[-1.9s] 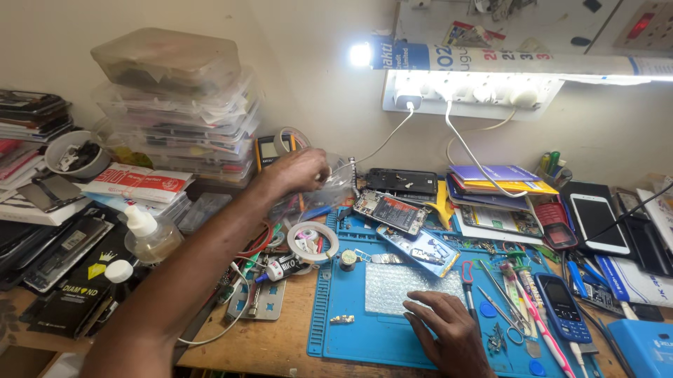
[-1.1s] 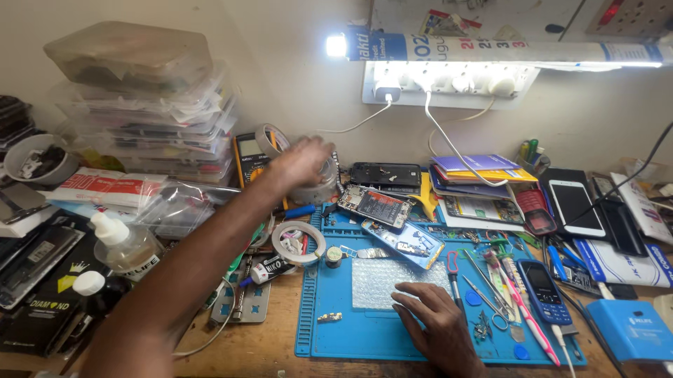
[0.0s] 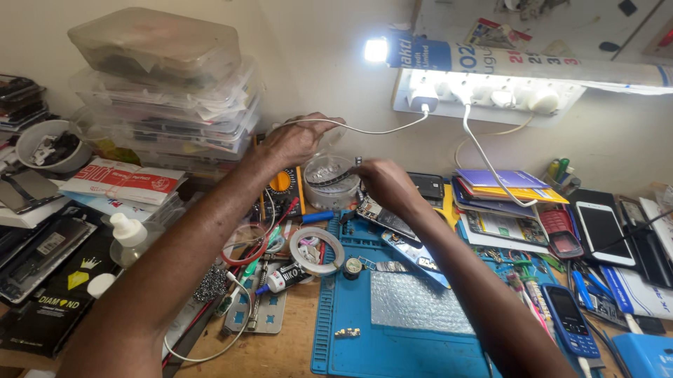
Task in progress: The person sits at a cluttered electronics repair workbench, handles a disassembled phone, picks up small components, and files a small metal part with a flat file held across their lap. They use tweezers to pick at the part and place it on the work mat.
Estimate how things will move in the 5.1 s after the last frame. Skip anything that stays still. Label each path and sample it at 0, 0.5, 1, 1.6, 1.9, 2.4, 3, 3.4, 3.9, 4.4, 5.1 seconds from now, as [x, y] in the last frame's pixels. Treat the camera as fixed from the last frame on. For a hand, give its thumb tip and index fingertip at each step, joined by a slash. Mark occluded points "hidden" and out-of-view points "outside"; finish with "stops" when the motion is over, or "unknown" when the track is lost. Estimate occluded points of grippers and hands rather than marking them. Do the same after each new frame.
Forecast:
round clear container lid: [328, 136] [323, 135] [317, 141] [314, 139] [315, 138] [315, 138] [339, 171] [335, 172] [335, 172] [343, 173] [336, 138]
small cream tape roll: hidden hidden hidden hidden hidden hidden hidden [300, 187] [329, 224] [323, 232] [323, 232]
short clear component strip: hidden [331, 172] [365, 183] [354, 250] [366, 261] stops
narrow clear component strip: hidden hidden hidden hidden [342, 165] [380, 194] [407, 228] [427, 219] [428, 218] [421, 221] [372, 261]
left hand: [316, 134]/[342, 122] [323, 139]/[343, 120] [325, 144]/[338, 141] [323, 140]/[339, 129] [325, 138]/[340, 128] [327, 140]/[343, 130] [315, 187]/[347, 168] [304, 205]/[317, 164] [339, 239]/[343, 220] [329, 196]/[352, 188] [322, 174]/[326, 177]
right hand: [362, 175]/[352, 172] [333, 175]/[330, 168] [367, 206]/[366, 206] [362, 242]/[354, 236] [343, 165]/[345, 159] [389, 194]/[394, 194] [419, 228]/[426, 227] [431, 220]/[439, 219] [432, 219]/[440, 218] [426, 224]/[431, 224] [382, 258]/[386, 258]

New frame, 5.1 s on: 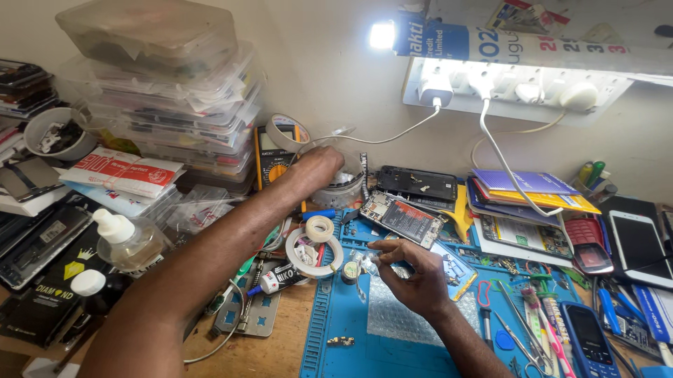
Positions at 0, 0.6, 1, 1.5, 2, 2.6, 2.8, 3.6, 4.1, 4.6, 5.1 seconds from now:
round clear container lid: [332, 136] [332, 136] [332, 136] [332, 136] [332, 136] [332, 136] [343, 165] [333, 148] [332, 151] [331, 152] [341, 147]
narrow clear component strip: [368, 264] [369, 262] [372, 260] [372, 260] [373, 255] [414, 229] [427, 234] [415, 229] [416, 231] [416, 229] [412, 225]
curved clear component strip: hidden hidden hidden [343, 161] [343, 166] [402, 241] [434, 255] [408, 241] [409, 242] [409, 239] [403, 237]
left hand: [326, 167]/[331, 170] [327, 165]/[331, 163] [327, 168]/[330, 164] [343, 148]/[346, 149] [343, 157]/[347, 153] [376, 199]/[386, 190] [329, 188]/[351, 168] [340, 178]/[340, 173] [337, 174]/[335, 169] [332, 184]/[328, 181] [326, 159]/[335, 156]
right hand: [380, 261]/[383, 261] [384, 257]/[390, 259] [384, 256]/[389, 259] [384, 256]/[391, 255] [386, 253]/[388, 252] [428, 221]/[426, 214] [430, 219]/[429, 211] [429, 222]/[427, 214] [426, 221]/[424, 214] stops

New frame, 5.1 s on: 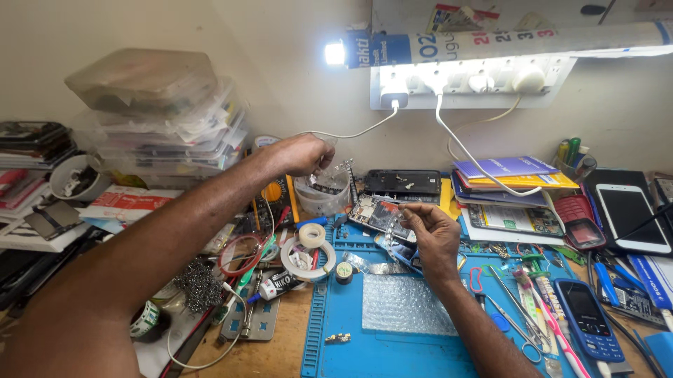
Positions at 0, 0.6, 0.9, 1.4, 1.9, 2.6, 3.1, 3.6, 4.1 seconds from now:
curved clear component strip: [390, 231] [386, 234] [381, 241] [385, 242] [411, 238] stops
wide clear component strip: [339, 171] [348, 174] [367, 202] [374, 208] [391, 207] stops
left hand: [313, 168]/[321, 165] [326, 183]/[330, 176] [342, 201]/[348, 202] [347, 205]/[347, 202] [316, 187]/[320, 187] [319, 187]/[324, 177] [316, 189]/[321, 180] stops
right hand: [406, 213]/[404, 206] [393, 221]/[389, 216] [375, 219]/[374, 212] [379, 215]/[379, 206] [398, 213]/[398, 203] stops

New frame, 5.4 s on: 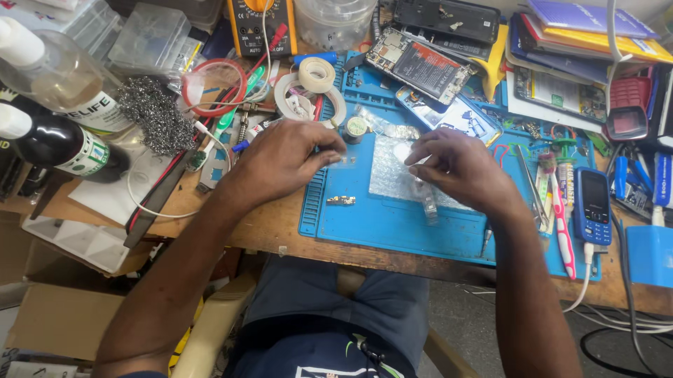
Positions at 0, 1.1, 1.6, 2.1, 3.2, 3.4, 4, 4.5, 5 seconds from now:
curved clear component strip: [427, 202] hidden [392, 213] [392, 213] [400, 226] [400, 230] [396, 224] [411, 35] [375, 38]
long clear component strip: [342, 160] [340, 188] [360, 157] [327, 151] [386, 194] [388, 198] [383, 177] [332, 132] [324, 148]
left hand: [339, 159]/[342, 151] [331, 178]/[343, 180] [344, 177]/[341, 153] [331, 195]/[339, 172] [386, 219]/[390, 210] [392, 223]/[391, 215] [382, 213]/[382, 205] [335, 181]/[342, 174] [328, 188]/[335, 177]
right hand: [417, 172]/[412, 162] [367, 202]/[366, 185] [378, 189]/[380, 180] [479, 211]/[484, 196] [413, 202]/[416, 194] [400, 199]/[404, 187] [418, 207]/[420, 192] [420, 29]/[423, 12] [402, 40]/[403, 26]

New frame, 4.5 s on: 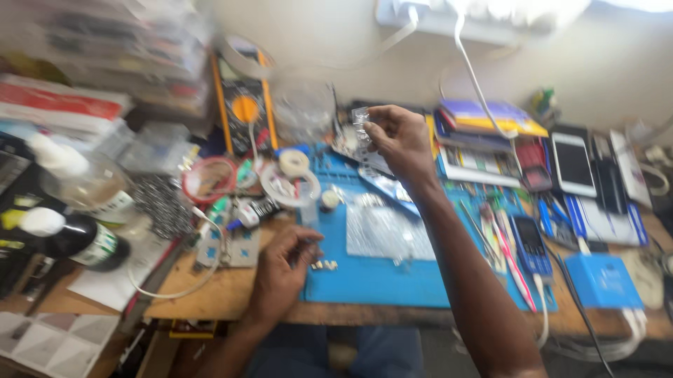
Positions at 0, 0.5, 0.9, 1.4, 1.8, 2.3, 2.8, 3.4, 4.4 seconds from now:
short clear component strip: [340, 195] [340, 195] [340, 195] [340, 195] [340, 195] [342, 193] [349, 257] [389, 251] [385, 242]
narrow clear component strip: [403, 247] [403, 247] [401, 248] [407, 247] [375, 228] [404, 262] stops
curved clear component strip: [361, 131] [335, 134] [318, 158] stops
long clear component strip: [309, 205] [304, 219] [307, 215] [317, 219] [297, 222] [298, 227] [329, 214] [305, 216] [300, 220]
left hand: [315, 246]/[321, 239] [310, 252]/[315, 242] [317, 258]/[320, 244] [325, 255]/[331, 237] [304, 257]/[306, 237] [301, 256]/[306, 238] [336, 240]/[337, 238] [311, 248]/[319, 240] [308, 252]/[316, 239]
right hand: [367, 127]/[367, 115] [356, 134]/[355, 124] [410, 254]/[412, 245] [417, 255]/[415, 239] [383, 242]/[381, 229] [368, 194]/[360, 189] [358, 272]/[354, 260] [397, 248]/[394, 238] [387, 254]/[400, 241]

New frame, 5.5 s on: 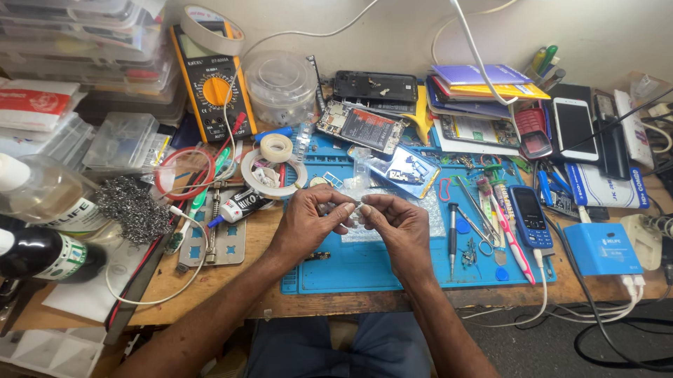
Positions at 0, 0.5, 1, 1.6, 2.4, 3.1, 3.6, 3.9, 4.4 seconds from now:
short clear component strip: [360, 189] [366, 185] [367, 184] [363, 189] [381, 229] [382, 231] [382, 231] hidden hidden
long clear component strip: [352, 187] [343, 159] [349, 170] [349, 175] [305, 135] [308, 221] [311, 226] [273, 216] [291, 217]
left hand: [351, 205]/[357, 206] [331, 196]/[343, 174] [331, 209]/[340, 185] [333, 215]/[340, 180] [288, 182]/[294, 173] [303, 246]/[307, 242] [305, 255]/[306, 253] [270, 249]/[268, 247] [280, 246]/[277, 237]
right hand: [365, 211]/[364, 200] [369, 210]/[369, 199] [367, 210]/[369, 196] [362, 210]/[365, 195] [387, 230]/[388, 208] [335, 267]/[333, 247] [327, 284]/[323, 264] [381, 233]/[406, 200] [394, 207]/[386, 180]

